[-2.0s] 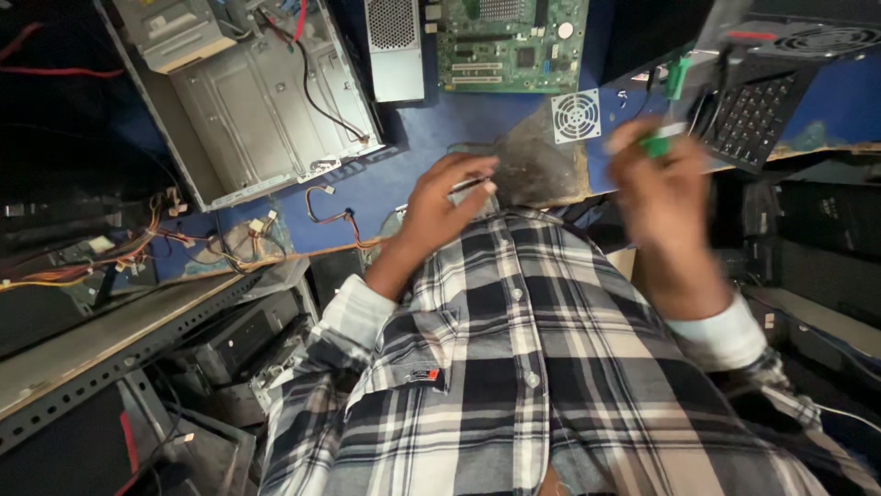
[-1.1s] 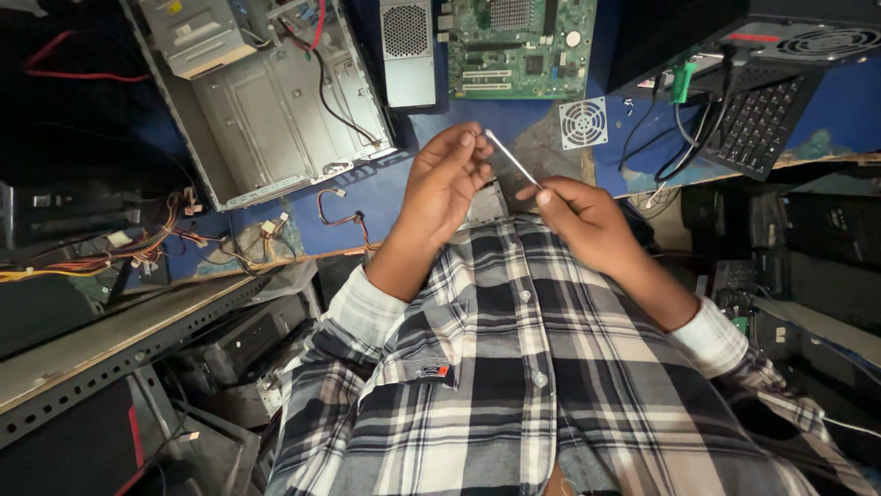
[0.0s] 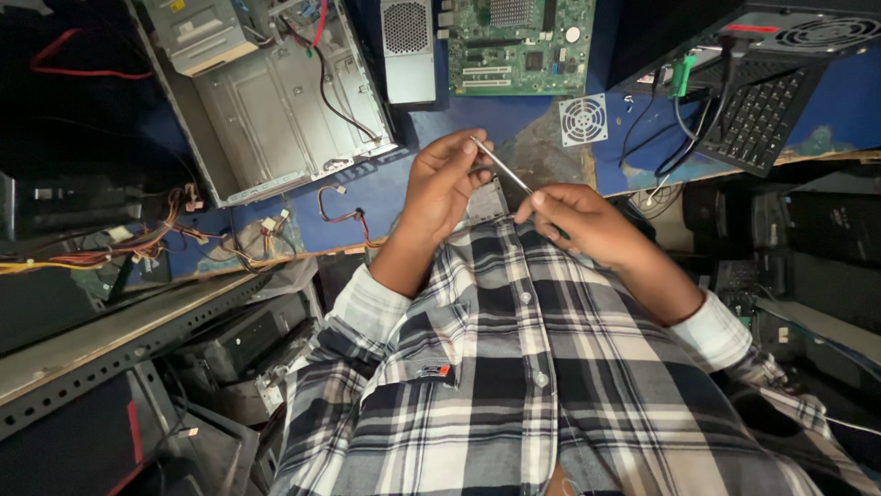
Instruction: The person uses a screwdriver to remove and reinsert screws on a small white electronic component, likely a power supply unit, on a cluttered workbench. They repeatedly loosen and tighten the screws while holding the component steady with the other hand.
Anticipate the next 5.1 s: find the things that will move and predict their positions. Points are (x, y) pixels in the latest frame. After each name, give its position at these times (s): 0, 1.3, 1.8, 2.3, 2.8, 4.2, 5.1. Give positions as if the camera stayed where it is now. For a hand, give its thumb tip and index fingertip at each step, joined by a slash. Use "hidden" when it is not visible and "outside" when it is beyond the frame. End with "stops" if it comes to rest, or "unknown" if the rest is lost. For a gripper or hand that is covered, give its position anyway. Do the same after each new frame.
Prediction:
green-handled screwdriver: (526, 189) (537, 185) (545, 190) (546, 196) (547, 198) (495, 177) (500, 171)
white-grey power supply unit with yellow label: (475, 205) (458, 209) (451, 197) (442, 197) stops
left hand: (467, 148)/(480, 135) (476, 232)/(471, 176) (477, 221)/(467, 180) (490, 219)/(471, 176) (497, 211)/(473, 172) (476, 223)/(457, 179) (446, 224)/(418, 199)
right hand: (537, 195)/(520, 222) (551, 196)/(535, 221) (556, 201)/(542, 222) (553, 209)/(547, 225) (551, 211)/(548, 224) (493, 216)/(486, 166) (493, 218)/(489, 166)

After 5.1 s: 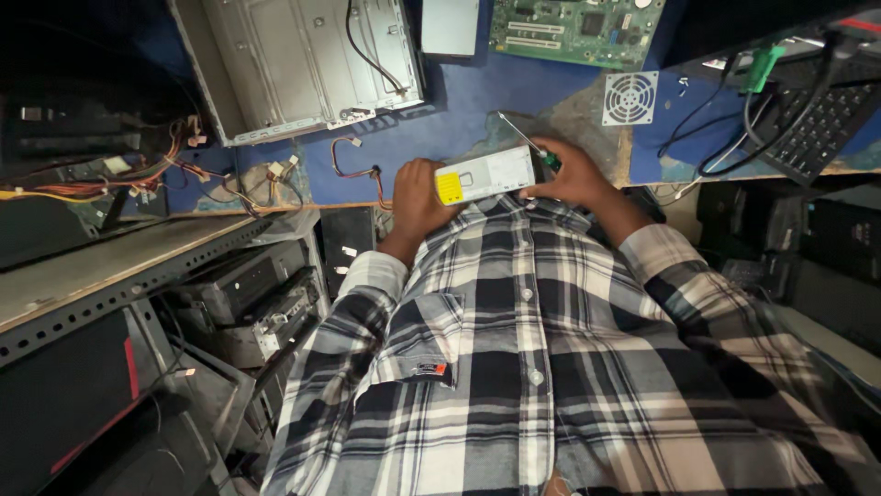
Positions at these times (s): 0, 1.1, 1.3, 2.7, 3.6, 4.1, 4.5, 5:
left hand: (469, 197)/(443, 167) (472, 207)/(452, 166) (472, 205)/(454, 165) (491, 202)/(487, 151) (425, 199)/(426, 181) (427, 209)/(417, 151) (422, 197)/(418, 155) (427, 196)/(420, 161)
right hand: (520, 196)/(524, 139) (520, 197)/(526, 137) (519, 194)/(523, 135) (522, 199)/(518, 141) (512, 195)/(518, 143) (507, 200)/(515, 147) stops

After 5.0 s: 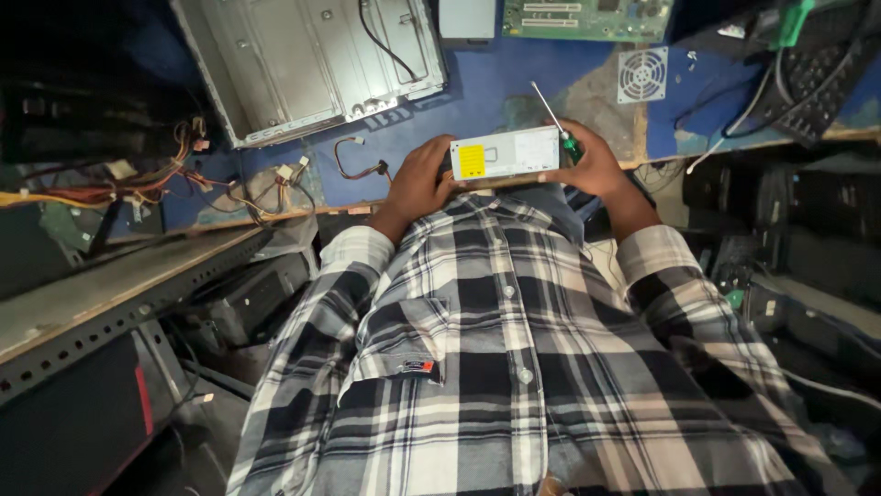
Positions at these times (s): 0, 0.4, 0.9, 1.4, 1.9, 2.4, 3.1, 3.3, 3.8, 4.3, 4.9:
green-handled screwdriver: (559, 125) (560, 123) (559, 127) (559, 128) (572, 133) (560, 143) (549, 138) (550, 140) (551, 145) (543, 161) (541, 158)
white-grey power supply unit with yellow label: (505, 153) (508, 152) (514, 151) (516, 155) (511, 164) (503, 167) (500, 164) (501, 164) (500, 169) (503, 174) (515, 194)
left hand: (463, 179)/(455, 143) (472, 182)/(462, 138) (502, 182)/(499, 123) (497, 191)/(488, 139) (477, 204)/(466, 145) (474, 212)/(472, 152) (480, 196)/(471, 148) (481, 198)/(471, 147) (481, 204)/(469, 156) (491, 206)/(472, 164) (515, 230)/(491, 181)
right hand: (539, 179)/(545, 122) (543, 174)/(549, 122) (540, 175)/(549, 123) (538, 185)/(550, 127) (529, 194)/(557, 134) (520, 189)/(548, 135) (515, 182)/(533, 128) (518, 187)/(535, 126) (508, 192)/(531, 136) (507, 194)/(535, 140) (523, 235)/(537, 161)

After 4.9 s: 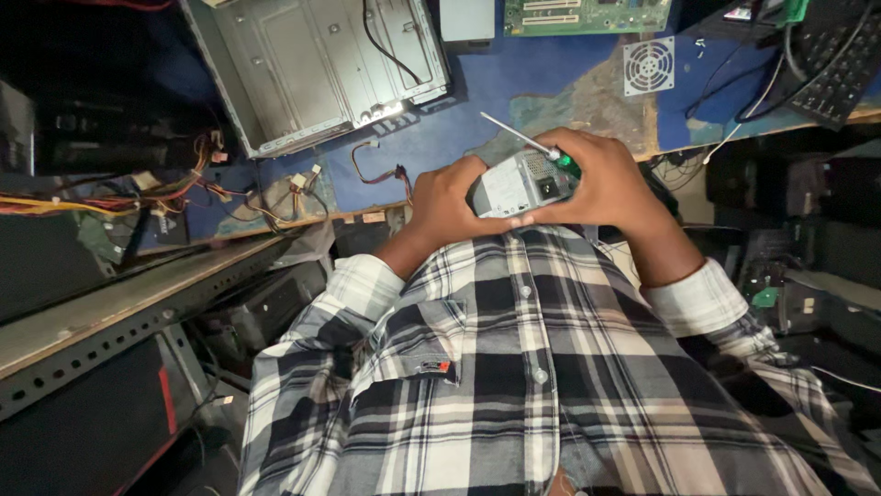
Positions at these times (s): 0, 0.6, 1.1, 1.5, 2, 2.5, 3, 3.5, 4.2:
green-handled screwdriver: (542, 149) (551, 113) (557, 116) (538, 109) (532, 112) (569, 111) (566, 105) stops
white-grey power supply unit with yellow label: (516, 185) (491, 141) (485, 143) (481, 142) (480, 141) (481, 135) (487, 133) (480, 138) (477, 139)
left hand: (518, 221)/(492, 173) (500, 171)/(488, 120) (497, 167)/(486, 124) (502, 167)/(491, 119) (518, 159)/(492, 122) (523, 148)/(490, 118) (529, 146)/(498, 114) (523, 152)/(493, 122) (514, 154)/(490, 119)
right hand: (525, 224)/(536, 150) (517, 168)/(531, 105) (525, 144)/(534, 111) (519, 131)/(524, 114) (517, 126)/(525, 110) (572, 110)/(578, 92) (684, 31)/(691, 14) outside (538, 120)/(536, 115)

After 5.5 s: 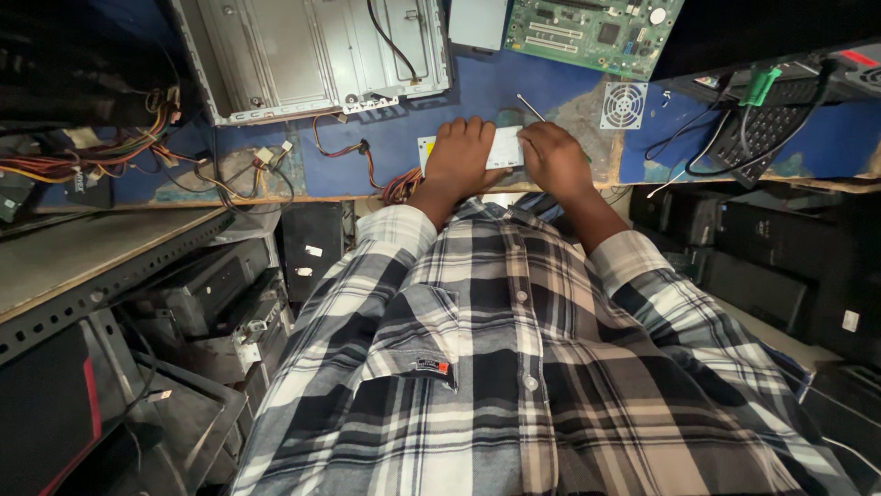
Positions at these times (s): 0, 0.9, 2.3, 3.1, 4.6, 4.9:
green-handled screwdriver: (541, 118) (541, 118) (541, 118) (541, 118) (551, 129) (585, 124)
right hand: (523, 143)/(521, 134) (526, 144)/(522, 130) (519, 134)/(521, 129) (519, 137)/(523, 131) (556, 147)/(574, 108) (587, 134)/(596, 115)

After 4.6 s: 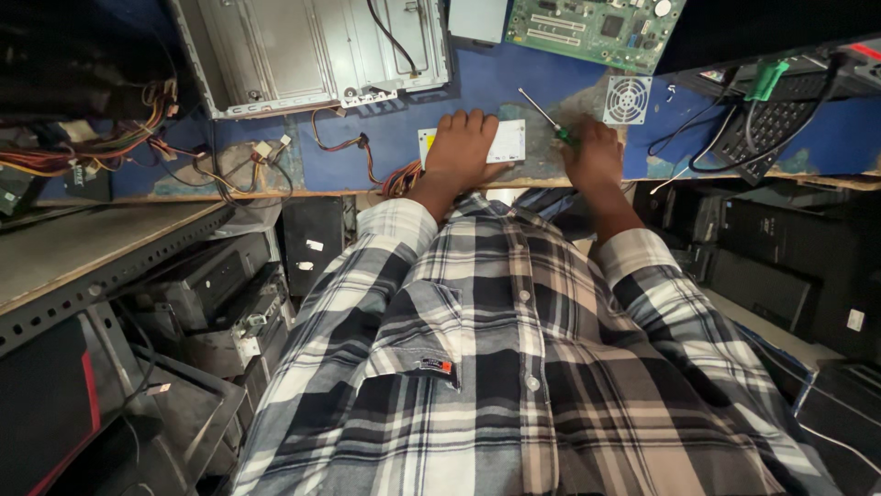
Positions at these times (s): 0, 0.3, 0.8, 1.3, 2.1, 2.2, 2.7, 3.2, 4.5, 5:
green-handled screwdriver: (553, 124) (584, 117) (565, 112) (558, 116) (560, 121) (560, 121) (561, 122) (564, 124) (575, 124) (574, 122)
right hand: (556, 143)/(575, 103) (587, 130)/(597, 109) (589, 115)/(587, 113) (584, 122)/(572, 111) (586, 122)/(575, 112) (583, 123)/(575, 114) (581, 127)/(578, 120) (580, 126)/(586, 121) (581, 129)/(597, 123) (581, 128)/(600, 123)

